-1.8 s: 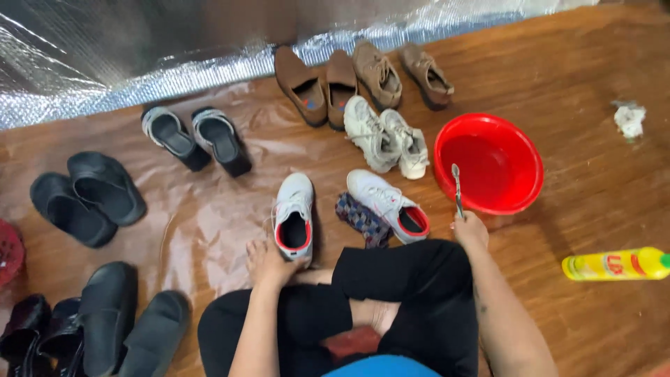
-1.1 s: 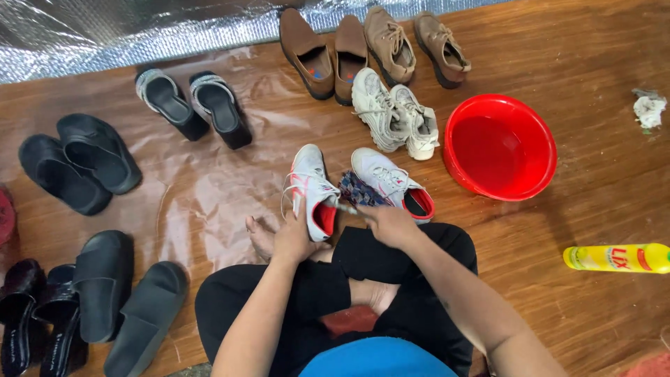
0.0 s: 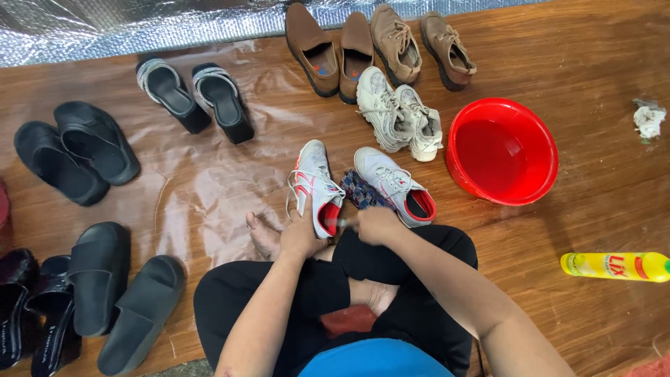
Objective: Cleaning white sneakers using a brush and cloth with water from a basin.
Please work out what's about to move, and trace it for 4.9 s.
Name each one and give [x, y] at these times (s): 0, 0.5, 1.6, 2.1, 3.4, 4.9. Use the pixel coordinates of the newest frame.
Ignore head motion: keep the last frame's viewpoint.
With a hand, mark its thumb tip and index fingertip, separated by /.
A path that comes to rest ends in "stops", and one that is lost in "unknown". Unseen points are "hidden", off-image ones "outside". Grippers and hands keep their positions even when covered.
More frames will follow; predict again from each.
white sneaker with red lining: [317, 188] [319, 186] [317, 185] [320, 187] [323, 190] [268, 156]
toothbrush: [348, 222] [348, 205] [353, 225] [353, 232] [356, 213] [321, 240]
left hand: [329, 241]/[307, 193] [329, 242]/[309, 194] [324, 240]/[305, 195] [322, 242]/[305, 197] [318, 234]/[297, 199] [294, 202]/[235, 175]
right hand: [361, 226]/[362, 228] [360, 215]/[357, 213] [367, 229]/[362, 227] [370, 233]/[361, 229] [367, 222]/[362, 219] [342, 250]/[324, 237]

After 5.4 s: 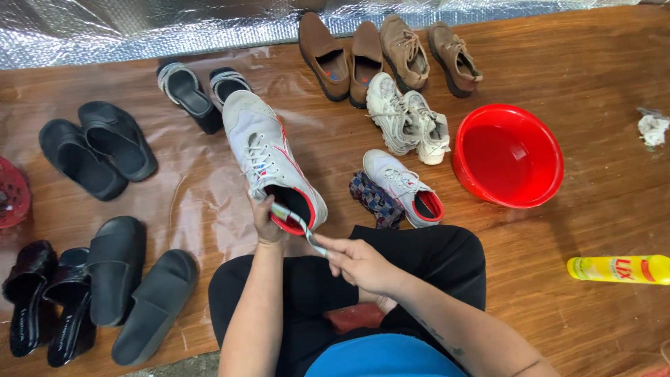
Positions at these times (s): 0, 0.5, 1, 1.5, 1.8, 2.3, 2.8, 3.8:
white sneaker with red lining: [270, 159] [288, 158] [309, 163] [316, 168] [308, 165] [306, 165] [300, 162] [299, 166]
toothbrush: [307, 231] [322, 235] [337, 243] [340, 244] [331, 251] [329, 244] [349, 215] [335, 240]
left hand: [267, 201]/[258, 177] [312, 206]/[260, 174] [325, 215]/[278, 175] [328, 218]/[284, 176] [325, 214]/[279, 173] [326, 215]/[278, 178] [322, 211]/[273, 177] [316, 206]/[272, 172]
right hand: [333, 254]/[315, 237] [338, 249]/[326, 228] [350, 253]/[336, 233] [346, 253]/[333, 234] [344, 261]/[330, 242] [337, 256]/[325, 235] [371, 238]/[353, 220] [363, 257]/[344, 241]

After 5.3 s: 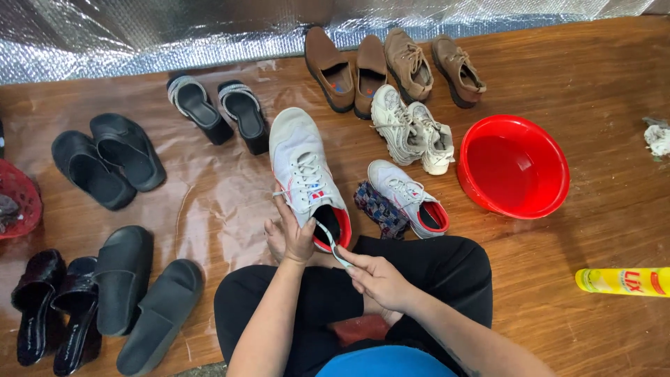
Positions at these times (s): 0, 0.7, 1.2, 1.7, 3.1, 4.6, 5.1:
white sneaker with red lining: [307, 176] [302, 177] [275, 175] [279, 173] [294, 177] [282, 174] [275, 177]
toothbrush: [335, 249] [343, 254] [333, 276] [332, 259] [360, 237] [350, 251] [330, 257]
left hand: [315, 222]/[281, 185] [309, 216]/[276, 184] [283, 209]/[253, 188] [292, 211]/[257, 187] [303, 207]/[268, 180] [298, 212]/[259, 190] [302, 213]/[253, 196]
right hand: [350, 271]/[335, 250] [367, 281]/[349, 259] [366, 297]/[343, 278] [356, 286]/[336, 265] [380, 254]/[370, 237] [369, 279]/[358, 257] [345, 286]/[333, 259]

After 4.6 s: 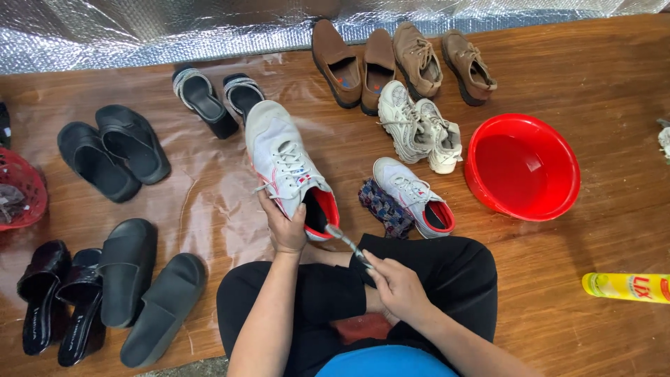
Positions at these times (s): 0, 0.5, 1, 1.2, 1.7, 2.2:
toothbrush: [354, 247] [334, 252] [336, 249] [335, 244] [362, 235] [330, 243]
right hand: [373, 275]/[362, 253] [349, 282]/[337, 254] [351, 279]/[338, 249] [350, 274]/[342, 246] [376, 264]/[370, 239] [345, 269]/[330, 243]

